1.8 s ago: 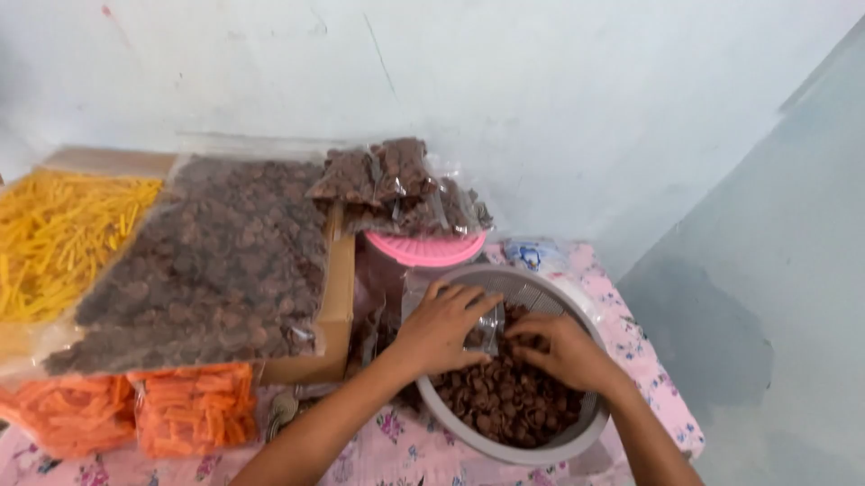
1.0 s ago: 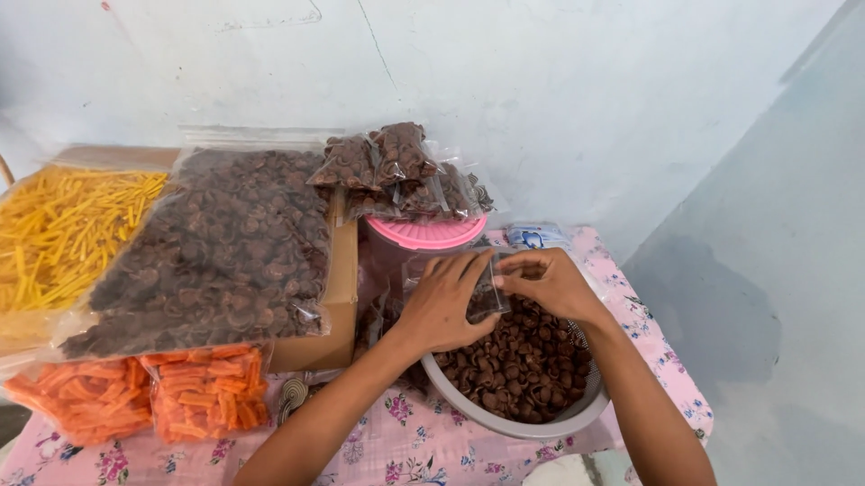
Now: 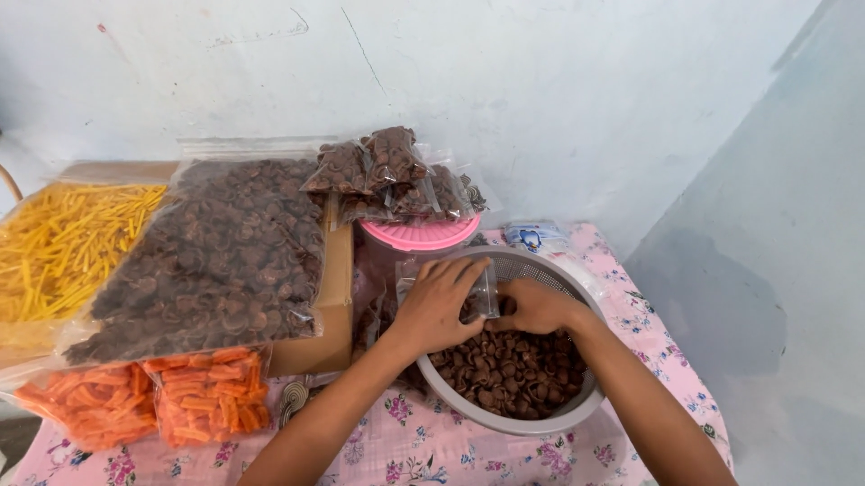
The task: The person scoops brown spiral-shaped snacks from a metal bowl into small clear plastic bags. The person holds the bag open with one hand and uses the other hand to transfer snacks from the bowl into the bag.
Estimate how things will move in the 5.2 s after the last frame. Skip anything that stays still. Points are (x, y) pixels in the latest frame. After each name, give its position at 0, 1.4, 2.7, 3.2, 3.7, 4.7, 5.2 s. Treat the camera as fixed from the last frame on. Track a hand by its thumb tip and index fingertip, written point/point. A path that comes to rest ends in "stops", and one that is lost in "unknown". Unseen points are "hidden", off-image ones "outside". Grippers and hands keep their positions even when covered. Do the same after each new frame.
left hand: (481, 318)/(489, 261) (477, 320)/(500, 268) (501, 319)/(496, 259) (504, 315)/(496, 256) (504, 320)/(498, 264) (495, 326)/(497, 276) (490, 324)/(496, 277)
right hand: (480, 324)/(482, 307) (504, 288)/(499, 273) (510, 273)/(514, 261) (510, 274)/(512, 263) (505, 295)/(502, 282) (507, 303)/(507, 294) (514, 301)/(506, 293)

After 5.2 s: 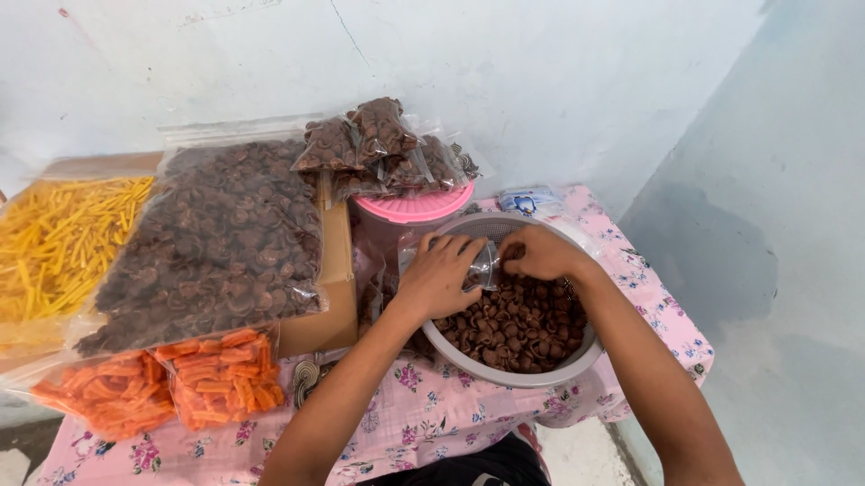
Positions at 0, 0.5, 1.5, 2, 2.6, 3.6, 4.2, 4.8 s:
left hand: (480, 289)/(484, 242) (482, 285)/(481, 236) (486, 283)/(481, 231) (487, 284)/(483, 231) (489, 285)/(484, 230) (488, 280)/(479, 225) (487, 284)/(481, 232) (484, 273)/(473, 223)
right hand: (504, 265)/(496, 258) (496, 261)/(495, 253) (491, 265)/(487, 249) (488, 272)/(483, 259) (483, 263)/(474, 256) (487, 294)/(498, 274) (494, 251)/(488, 255) (493, 241)/(493, 239)

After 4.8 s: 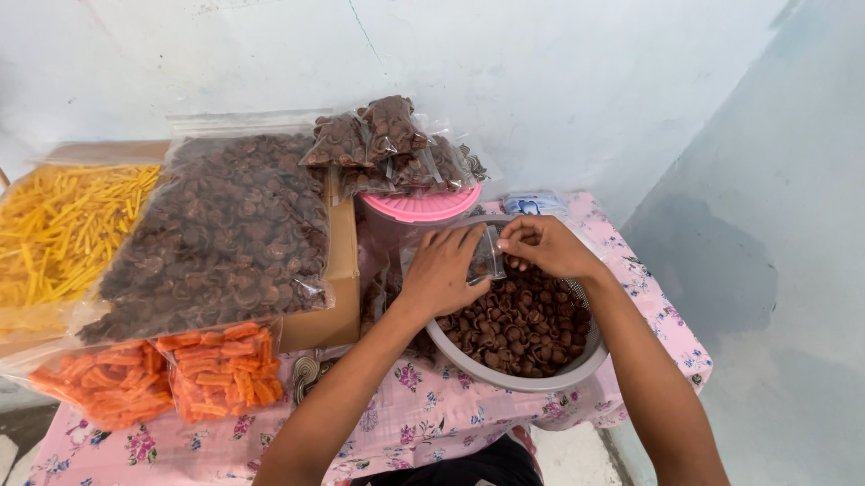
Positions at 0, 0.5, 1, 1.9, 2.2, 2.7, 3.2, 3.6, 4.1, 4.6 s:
right hand: (501, 244)/(500, 242) (500, 242)/(495, 238) (499, 237)/(493, 241) (491, 258)/(492, 252) (492, 266)/(485, 269) (500, 268)/(484, 264) (513, 243)/(501, 243) (494, 286)/(497, 266) (481, 293)/(482, 274) (476, 303)/(480, 291)

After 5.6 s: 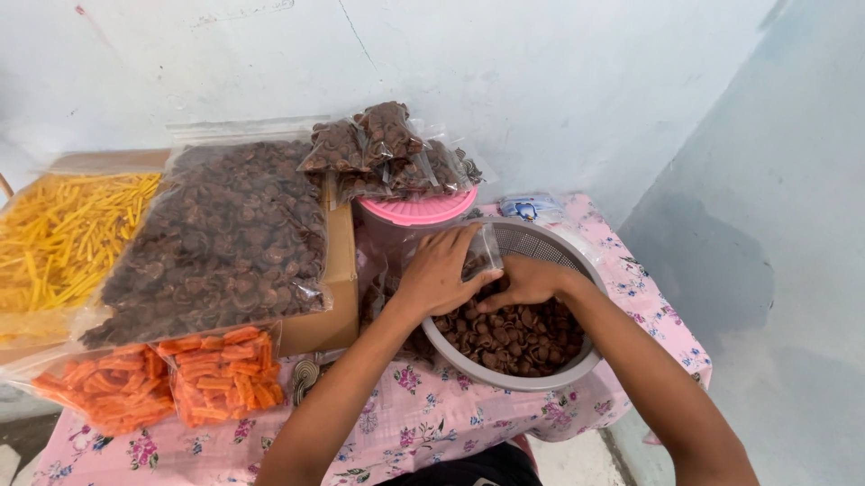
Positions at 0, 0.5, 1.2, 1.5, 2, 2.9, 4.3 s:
right hand: (476, 311)/(471, 284) (491, 308)/(488, 298) (495, 267)/(487, 264) (498, 265)/(494, 261) (494, 289)/(500, 277) (501, 237)/(505, 238) (493, 240)/(489, 244)

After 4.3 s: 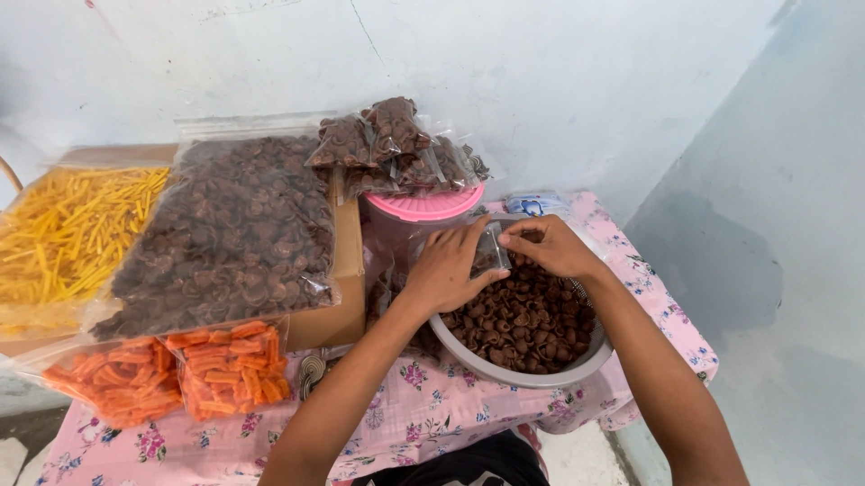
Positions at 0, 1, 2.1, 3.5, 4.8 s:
right hand: (502, 237)/(498, 241) (503, 249)/(498, 239) (500, 247)/(496, 232) (497, 243)/(497, 235) (499, 256)/(511, 239)

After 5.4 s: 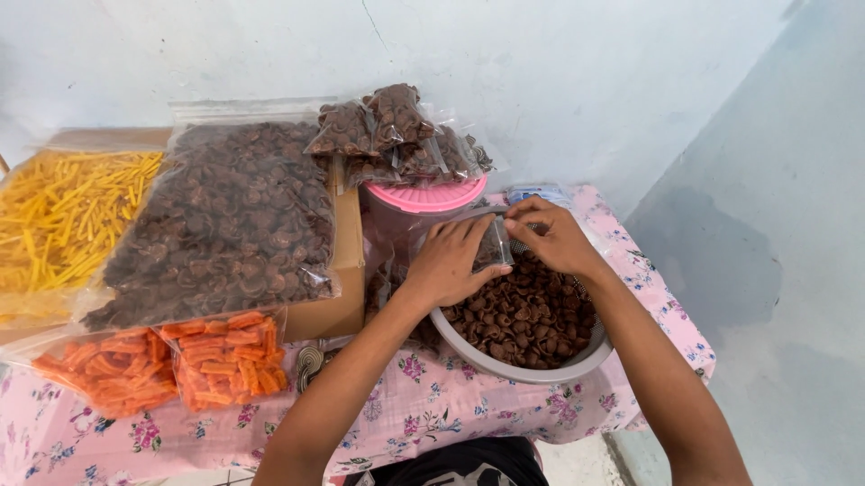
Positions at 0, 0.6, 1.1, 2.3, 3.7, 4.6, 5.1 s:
right hand: (503, 224)/(506, 234) (508, 197)/(488, 213) (496, 282)/(508, 261) (501, 267)/(498, 259) (507, 241)/(509, 223) (507, 244)/(498, 235) (504, 241)/(487, 230)

